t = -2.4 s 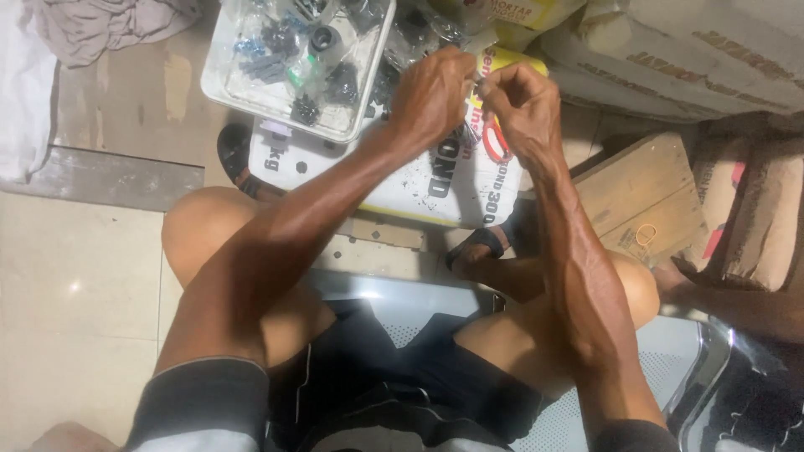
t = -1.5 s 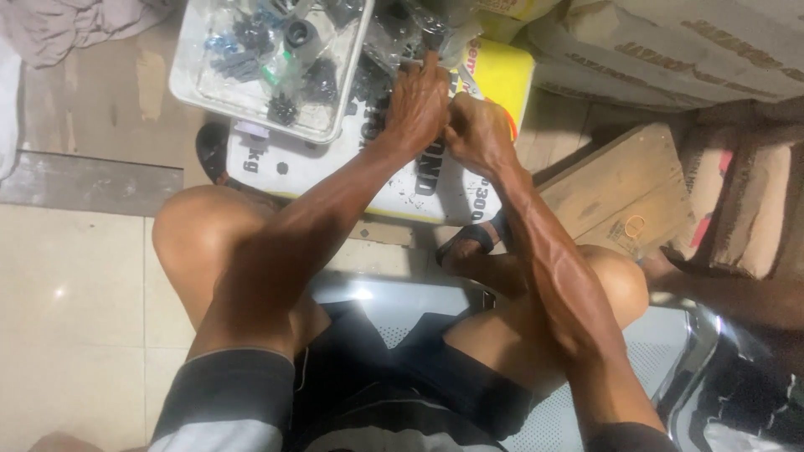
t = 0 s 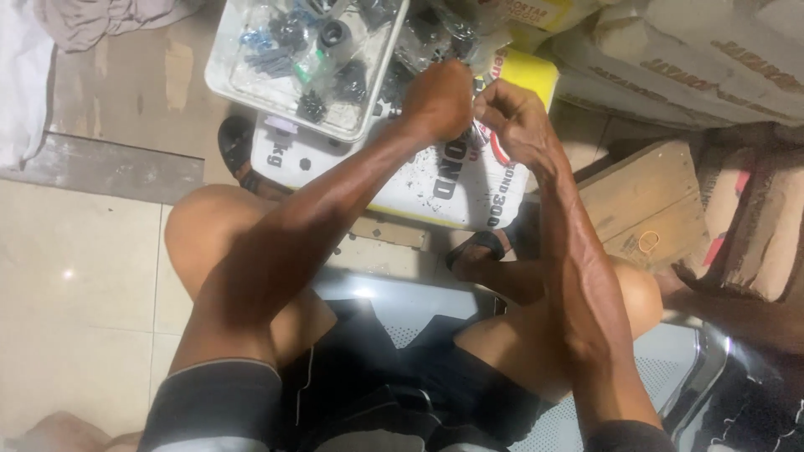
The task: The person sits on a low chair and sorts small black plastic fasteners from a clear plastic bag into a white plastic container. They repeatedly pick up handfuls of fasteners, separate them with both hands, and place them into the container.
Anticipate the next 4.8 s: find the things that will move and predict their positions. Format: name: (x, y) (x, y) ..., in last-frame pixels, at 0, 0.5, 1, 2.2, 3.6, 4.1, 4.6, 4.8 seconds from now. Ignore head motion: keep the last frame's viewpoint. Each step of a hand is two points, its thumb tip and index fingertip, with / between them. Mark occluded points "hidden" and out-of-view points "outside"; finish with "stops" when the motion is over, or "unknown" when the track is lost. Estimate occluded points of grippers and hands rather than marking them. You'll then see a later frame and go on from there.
handful of small black fasteners with metal pins: (476, 100) (517, 73) (491, 74) (484, 85) hidden hidden (465, 102) (468, 98)
left hand: (469, 105)/(465, 109) (513, 68)/(511, 66) (488, 70)/(486, 76) (470, 88)/(476, 91) (438, 52)/(466, 74) (433, 71)/(441, 80) (461, 92)/(460, 103) (462, 89)/(462, 94)
right hand: (478, 111)/(478, 114) (517, 78)/(516, 80) (489, 77)/(500, 69) (483, 88)/(485, 92) (473, 116)/(468, 123) (437, 125)/(434, 133) (474, 99)/(472, 103) (483, 87)/(481, 90)

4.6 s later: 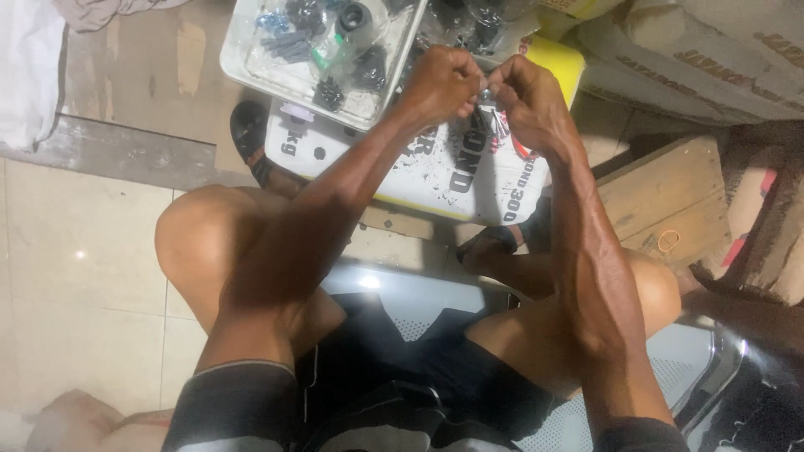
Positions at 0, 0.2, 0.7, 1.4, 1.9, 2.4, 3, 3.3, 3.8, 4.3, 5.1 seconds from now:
handful of small black fasteners with metal pins: (486, 90) (490, 86) (477, 95) (478, 86) (479, 79) (488, 77) hidden hidden hidden hidden (556, 119)
left hand: (483, 79)/(481, 91) (484, 76)/(484, 81) (463, 59)/(467, 54) (428, 116)/(435, 123) (475, 77)/(477, 75) (486, 74)/(484, 74) (441, 38)/(450, 66) (444, 53)/(456, 65) (444, 65)/(455, 82) (450, 59)/(461, 74) (534, 84)/(520, 93)
right hand: (496, 87)/(494, 91) (507, 75)/(505, 78) (487, 102)/(491, 100) (472, 125)/(461, 126) (482, 82)/(484, 76) (494, 79)/(496, 85) (493, 128)/(481, 126) (462, 119)/(461, 123) (461, 131)/(460, 135) (448, 114)/(448, 118) (557, 127)/(557, 126)

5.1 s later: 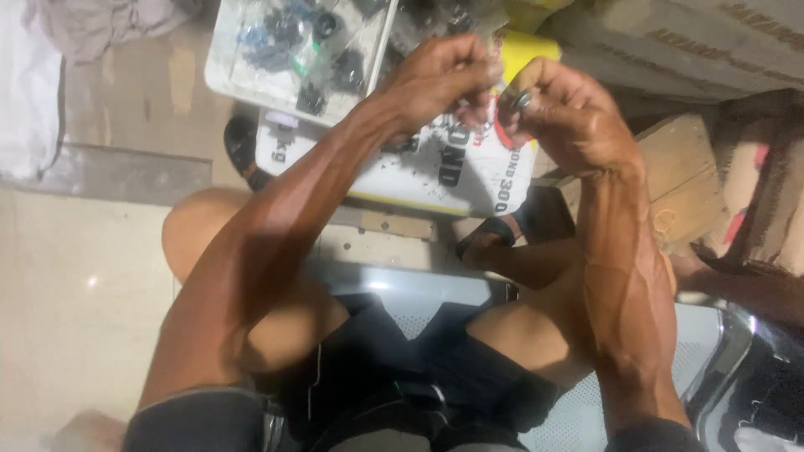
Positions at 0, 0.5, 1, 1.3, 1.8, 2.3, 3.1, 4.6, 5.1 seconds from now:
handful of small black fasteners with metal pins: (520, 100) (501, 54) (478, 61) (474, 69) (465, 71) hidden hidden (492, 82) (486, 69)
left hand: (497, 70)/(486, 80) (487, 30)/(482, 45) (474, 42)/(470, 53) (473, 66)/(471, 76) (448, 65)/(453, 78) (445, 68)/(453, 71) (425, 64)/(437, 67) (475, 85)/(472, 103) (474, 63)/(469, 73)
right hand: (522, 108)/(522, 107) (522, 60)/(524, 60) (493, 62)/(498, 69) (476, 68)/(486, 74) (478, 77)/(474, 92) (465, 105)/(465, 120) (443, 115)/(446, 130) (498, 86)/(498, 86) (494, 72)/(504, 85)

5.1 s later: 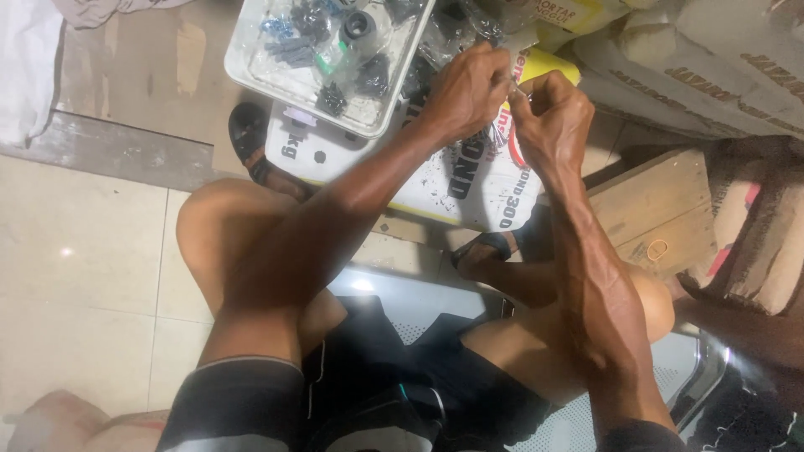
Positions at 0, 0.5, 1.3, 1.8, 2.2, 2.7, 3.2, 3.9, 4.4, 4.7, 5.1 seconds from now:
handful of small black fasteners with metal pins: (515, 87) hidden hidden (495, 87) (497, 96) (497, 86) (497, 77) (496, 82) (505, 98) (508, 78) (485, 72)
left hand: (503, 79)/(497, 88) (477, 58)/(481, 74) (496, 27)/(488, 40) (474, 80)/(486, 87) (471, 88)/(483, 92) (454, 82)/(478, 78) (475, 81)/(482, 80) (481, 68)/(488, 72) (494, 89)/(493, 111) (495, 63)/(498, 74) (485, 66)/(484, 72)
right hand: (522, 90)/(531, 105) (514, 131)/(511, 143) (467, 85)/(471, 104) (484, 103)/(483, 106) (502, 94)/(501, 107) (505, 138)/(493, 140) (508, 92)/(504, 101) (510, 90)/(503, 99) (503, 106)/(503, 116) (508, 96)/(508, 89) (481, 85)/(489, 54)

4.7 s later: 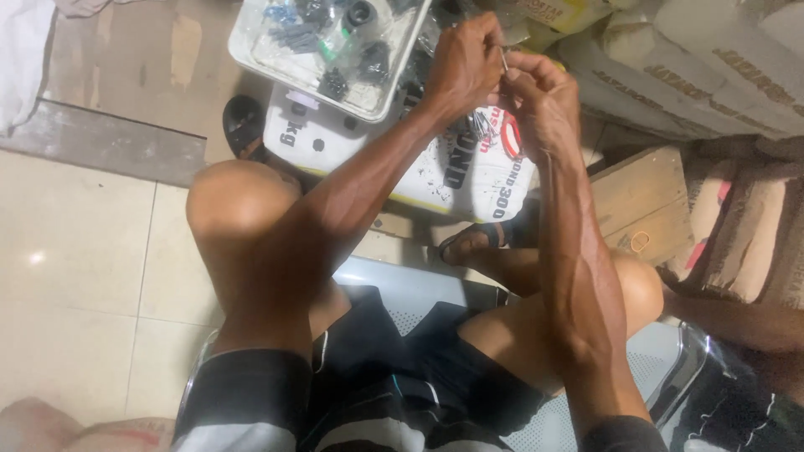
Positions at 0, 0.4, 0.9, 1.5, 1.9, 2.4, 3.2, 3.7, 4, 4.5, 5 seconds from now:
handful of small black fasteners with metal pins: (505, 63) (484, 56) hidden hidden hidden hidden (507, 88) (506, 84) (506, 84) (495, 74) hidden
left hand: (492, 50)/(496, 59) (483, 52)/(482, 57) (454, 60)/(473, 51) (443, 89)/(464, 73) (437, 97)/(448, 90) (457, 71)/(453, 87) (499, 77)/(499, 74) (495, 74)/(500, 70) (500, 78)/(505, 82) (490, 76)/(491, 86) (463, 95)/(450, 103)
right hand: (506, 79)/(506, 72) (483, 63)/(488, 38) (435, 121)/(431, 124) (497, 113)/(497, 131) (496, 122)/(490, 138) (494, 127)/(493, 140) (522, 99)/(513, 104) (522, 95)/(512, 99) (515, 93)/(511, 104) (491, 82)/(497, 63) (452, 109)/(450, 103)

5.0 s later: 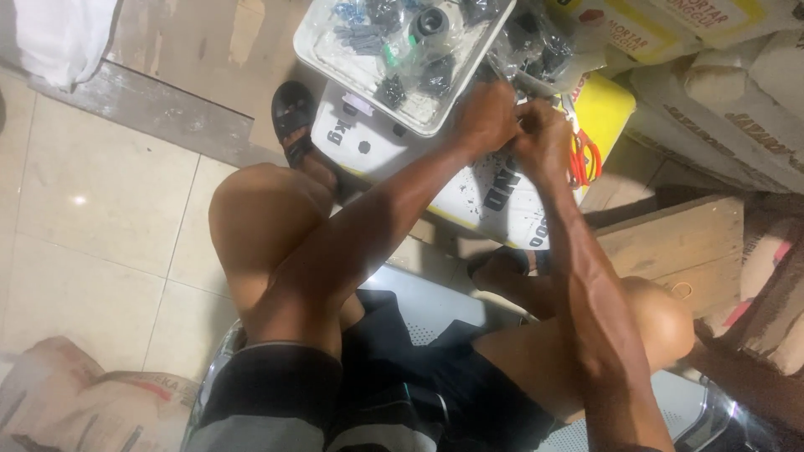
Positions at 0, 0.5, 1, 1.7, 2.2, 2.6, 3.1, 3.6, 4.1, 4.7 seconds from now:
handful of small black fasteners with metal pins: hidden hidden hidden hidden (557, 108) (554, 120) (579, 117) (578, 93) hidden hidden
left hand: (522, 113)/(507, 120) (496, 111)/(502, 128) (510, 101)/(502, 119) (514, 96)/(513, 95) (557, 109)/(547, 115) (550, 105)/(549, 104) (566, 110)/(569, 123) (564, 88)/(575, 92) (553, 67)/(564, 70) (516, 73)/(526, 79)
right hand: (508, 126)/(508, 120) (498, 131)/(503, 146) (543, 146)/(535, 156) (550, 148)/(540, 152) (555, 122)/(552, 126) (566, 134)/(558, 139) (576, 131)/(592, 107) (574, 95)/(572, 85) (509, 122)/(502, 131) (512, 133)/(501, 131)

